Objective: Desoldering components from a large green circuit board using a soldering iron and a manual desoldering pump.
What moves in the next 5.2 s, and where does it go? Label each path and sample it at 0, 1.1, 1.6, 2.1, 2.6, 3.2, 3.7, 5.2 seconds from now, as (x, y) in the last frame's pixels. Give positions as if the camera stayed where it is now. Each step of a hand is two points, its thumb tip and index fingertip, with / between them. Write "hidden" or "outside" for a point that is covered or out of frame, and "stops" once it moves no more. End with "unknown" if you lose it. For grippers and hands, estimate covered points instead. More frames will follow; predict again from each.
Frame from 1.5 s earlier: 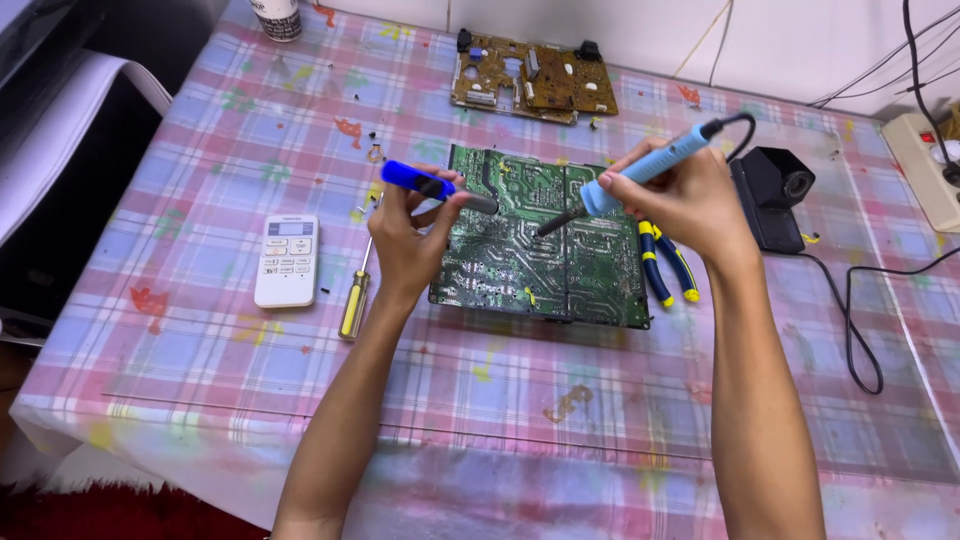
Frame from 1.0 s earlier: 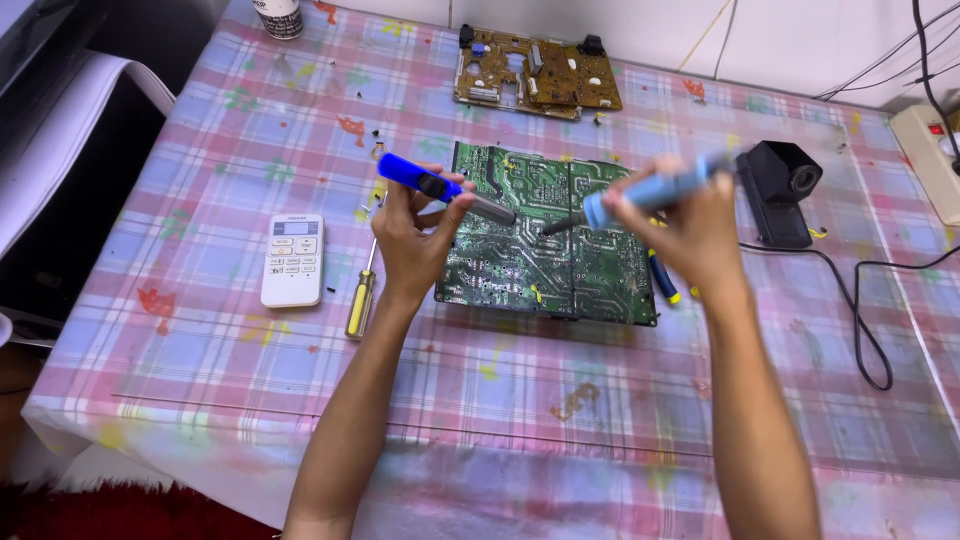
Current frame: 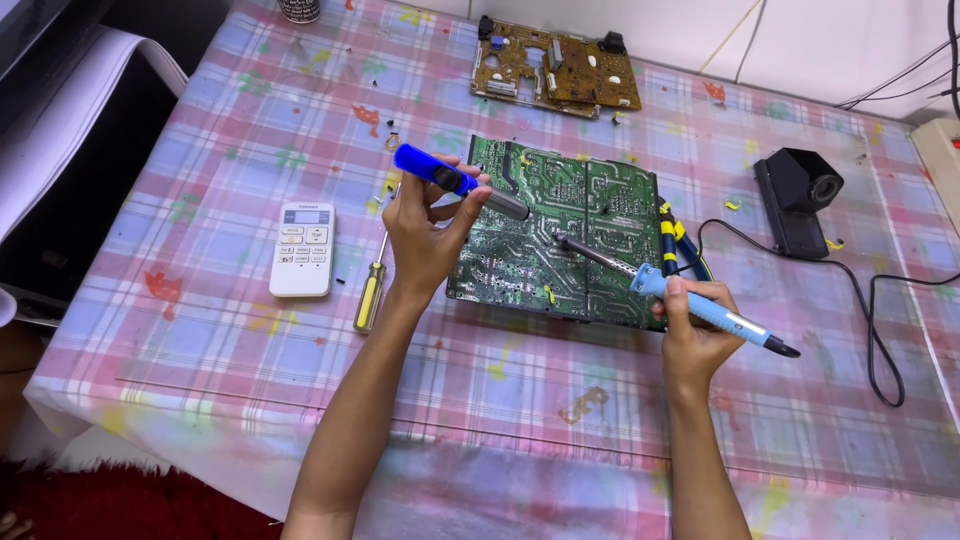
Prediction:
light blue soldering iron: (672, 293) (679, 274) (674, 281) (675, 282) (674, 281) (676, 279) (669, 165) (675, 172)
blue and grey desoldering pump: (462, 183) (506, 206) (509, 206) (511, 205) (509, 203) (505, 202) (493, 195) (507, 203)
left hand: (484, 188)/(455, 164) (526, 216)/(507, 189) (524, 216)/(509, 189) (525, 216)/(510, 189) (522, 216)/(507, 188) (520, 214)/(503, 185) (509, 207)/(491, 181) (521, 214)/(504, 189)
right hand: (672, 274)/(673, 284) (688, 258)/(683, 271) (681, 267)/(680, 275) (686, 269)/(684, 278) (688, 268)/(684, 280) (690, 264)/(686, 275) (655, 152)/(662, 160) (664, 158)/(669, 163)

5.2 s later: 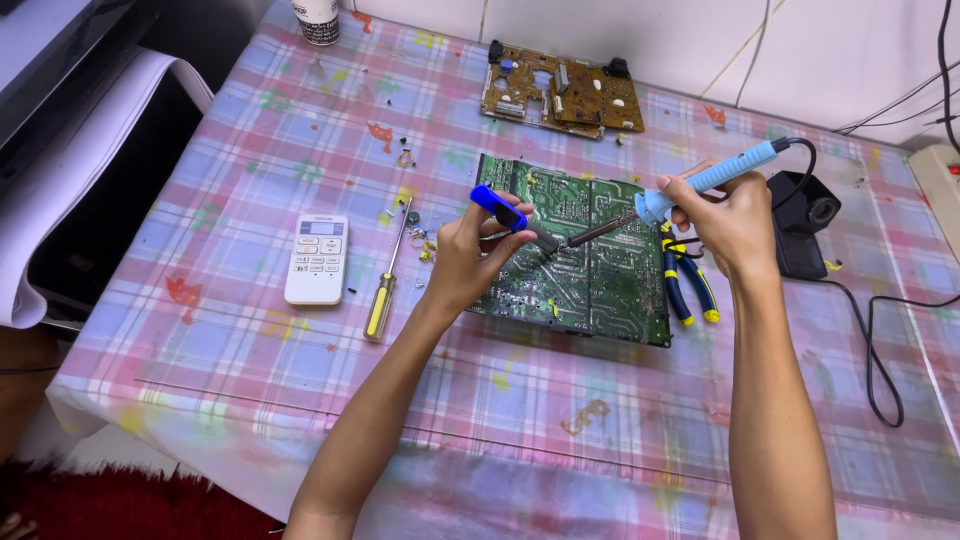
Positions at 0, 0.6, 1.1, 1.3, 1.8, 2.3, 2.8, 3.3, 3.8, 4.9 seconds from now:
light blue soldering iron: (675, 193) (730, 248) (705, 266) (695, 270) stops
blue and grey desoldering pump: (514, 219) (548, 215) (509, 176) (432, 175) (443, 186) (400, 194) (408, 191) (415, 175) (422, 190) (422, 183)
left hand: (528, 230)/(512, 206) (563, 236)/(553, 211) (537, 197)/(523, 175) (457, 175)/(433, 160) (466, 188)/(445, 174) (372, 174)/(411, 190) (408, 187)/(406, 189) (416, 188)/(395, 194) (445, 186)/(429, 159) (447, 185)/(432, 162)
right hand: (665, 180)/(669, 185) (742, 230)/(743, 251) (718, 242)/(713, 260) (705, 247)/(702, 265) (694, 250)/(690, 264) (697, 252)/(690, 269) (695, 250)/(691, 267) (696, 250)/(689, 264) (696, 251)/(688, 265) (704, 251)/(696, 266)

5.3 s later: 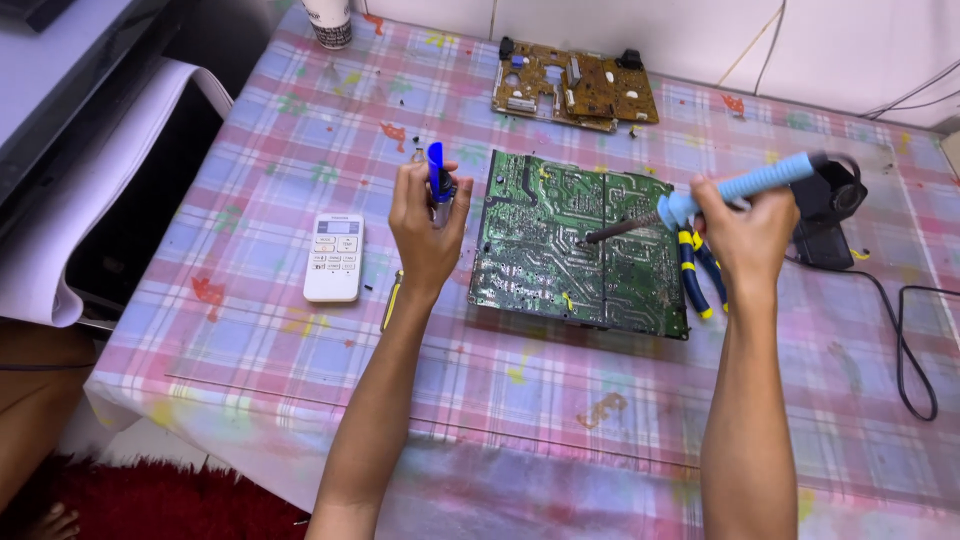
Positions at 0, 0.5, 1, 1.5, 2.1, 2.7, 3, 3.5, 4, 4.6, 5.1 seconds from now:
light blue soldering iron: (705, 198) (670, 170) (666, 169) (673, 183) (669, 296) (695, 286) (671, 299) (674, 311) (686, 296) (731, 289) (737, 283)
blue and grey desoldering pump: (438, 180) (437, 183) (443, 183) (459, 186) (469, 188) (514, 214) (527, 224) (525, 219) (531, 223) (541, 226) (583, 171)
left hand: (467, 180)/(453, 171) (464, 178)/(427, 147) (469, 181)/(430, 148) (482, 187)/(449, 152) (494, 191)/(465, 158) (537, 223)/(519, 196) (550, 235)/(536, 210) (542, 233)/(528, 206) (547, 235)/(536, 208) (555, 240)/(555, 213) (593, 187)/(581, 151)
right hand: (697, 176)/(697, 192) (656, 154)/(660, 185) (648, 156)/(660, 165) (657, 179)/(666, 179) (662, 271)/(667, 285) (702, 263)/(699, 280) (669, 277)/(673, 292) (659, 287)/(665, 300) (687, 276)/(691, 290) (742, 270)/(738, 283) (751, 265)/(743, 280)

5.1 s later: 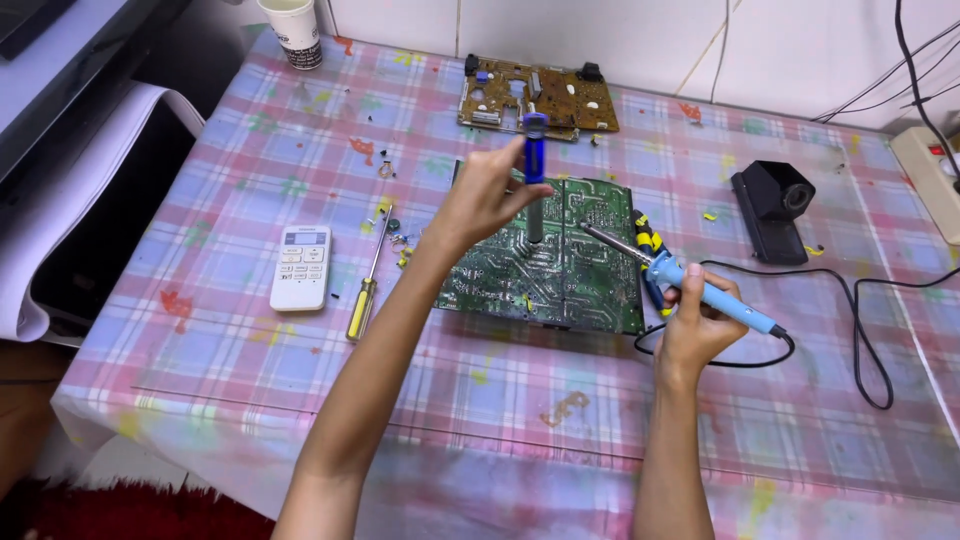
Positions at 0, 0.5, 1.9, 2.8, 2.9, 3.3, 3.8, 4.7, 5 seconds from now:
light blue soldering iron: (684, 279) (654, 280) (644, 231) (652, 233) (653, 234) (656, 233) (668, 230) (658, 236) (655, 235)
blue and grey desoldering pump: (535, 174) (394, 182) (360, 192) (383, 208) (383, 206) (378, 201) (376, 204) (368, 198) (379, 192)
left hand: (545, 189)/(533, 155) (418, 181)/(386, 168) (362, 170)/(360, 163) (389, 207)/(410, 234) (392, 206)/(414, 227) (383, 202)/(377, 191) (363, 209)/(404, 212) (389, 192)/(362, 177) (403, 187)/(388, 175)
right hand: (695, 261)/(690, 276) (658, 258)/(656, 273) (663, 212)/(661, 217) (672, 208)/(669, 223) (673, 209)/(670, 224) (672, 209)/(669, 224) (672, 210)/(678, 223) (674, 209)/(668, 226) (666, 212)/(672, 232)

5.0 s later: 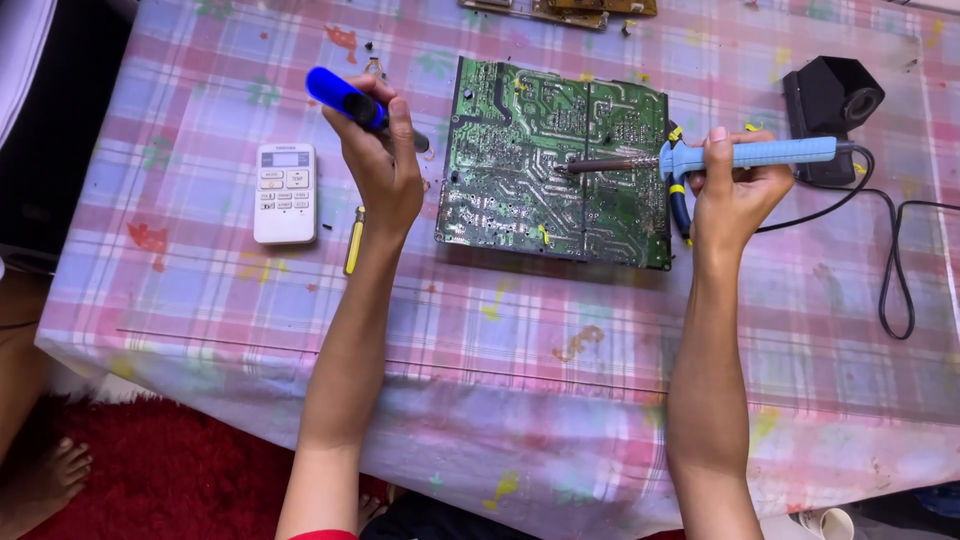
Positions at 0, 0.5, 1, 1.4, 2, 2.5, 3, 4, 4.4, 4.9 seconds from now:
light blue soldering iron: (699, 158) (700, 132) (695, 111) (687, 96) (673, 91) (684, 207) (672, 229) (680, 216) stops
blue and grey desoldering pump: (367, 111) (341, 101) (417, 112) (432, 118) (456, 126) (457, 127) (458, 127) (467, 135) stops
left hand: (397, 103)/(376, 88) (367, 95)/(331, 73) (439, 111)/(413, 92) (456, 118)/(432, 98) (478, 132)/(457, 110) (482, 138)/(461, 108) (484, 140)/(461, 109) (494, 151)/(471, 114) (495, 156)/(472, 122) (493, 152)/(467, 121)
right hand: (717, 129)/(720, 154) (694, 98)/(698, 125) (681, 83)/(686, 113) (660, 79)/(668, 92) (647, 73)/(659, 87) (688, 182)/(691, 198) (674, 212)/(681, 226) (685, 201)/(689, 211) (689, 200)/(691, 211) (693, 204)/(698, 218)

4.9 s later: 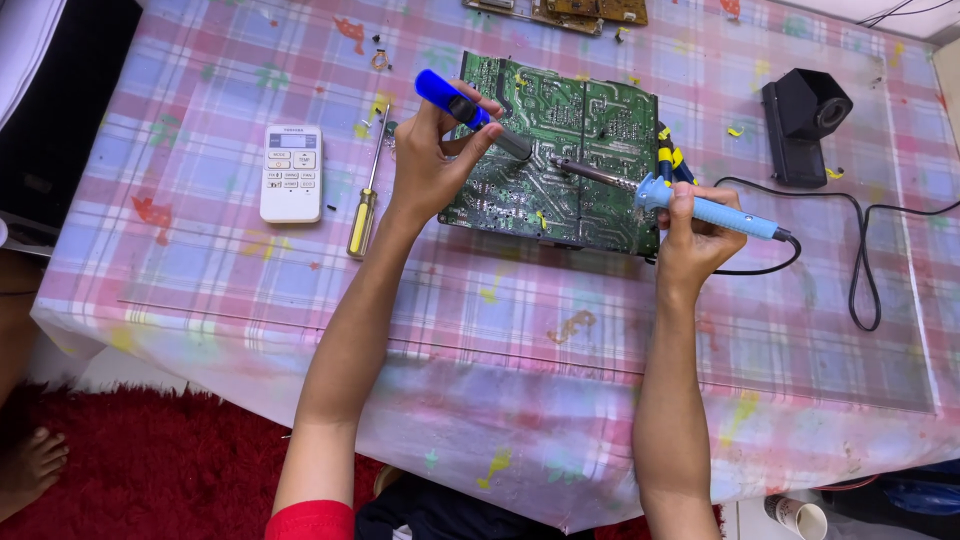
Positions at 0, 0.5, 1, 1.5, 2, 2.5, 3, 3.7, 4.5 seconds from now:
light blue soldering iron: (674, 199) (671, 201) (672, 198) (619, 239) (596, 251) (588, 252) (615, 242) (676, 224) (658, 222)
blue and grey desoldering pump: (474, 116) (479, 115) (484, 118) (484, 118) (490, 123) (495, 124) (499, 127) (529, 110) (390, 70)
left hand: (500, 129)/(477, 98) (504, 131)/(484, 100) (510, 134)/(489, 103) (510, 133)/(489, 104) (516, 138)/(497, 111) (519, 142)/(500, 115) (523, 146)/(507, 115) (553, 140)/(547, 103) (415, 68)/(387, 50)
right hand: (681, 186)/(685, 199) (684, 186)/(683, 202) (690, 183)/(687, 203) (624, 224)/(628, 241) (592, 240)/(601, 251) (582, 242)/(591, 255) (617, 232)/(623, 245) (694, 224)/(693, 236) (671, 214)/(671, 222)

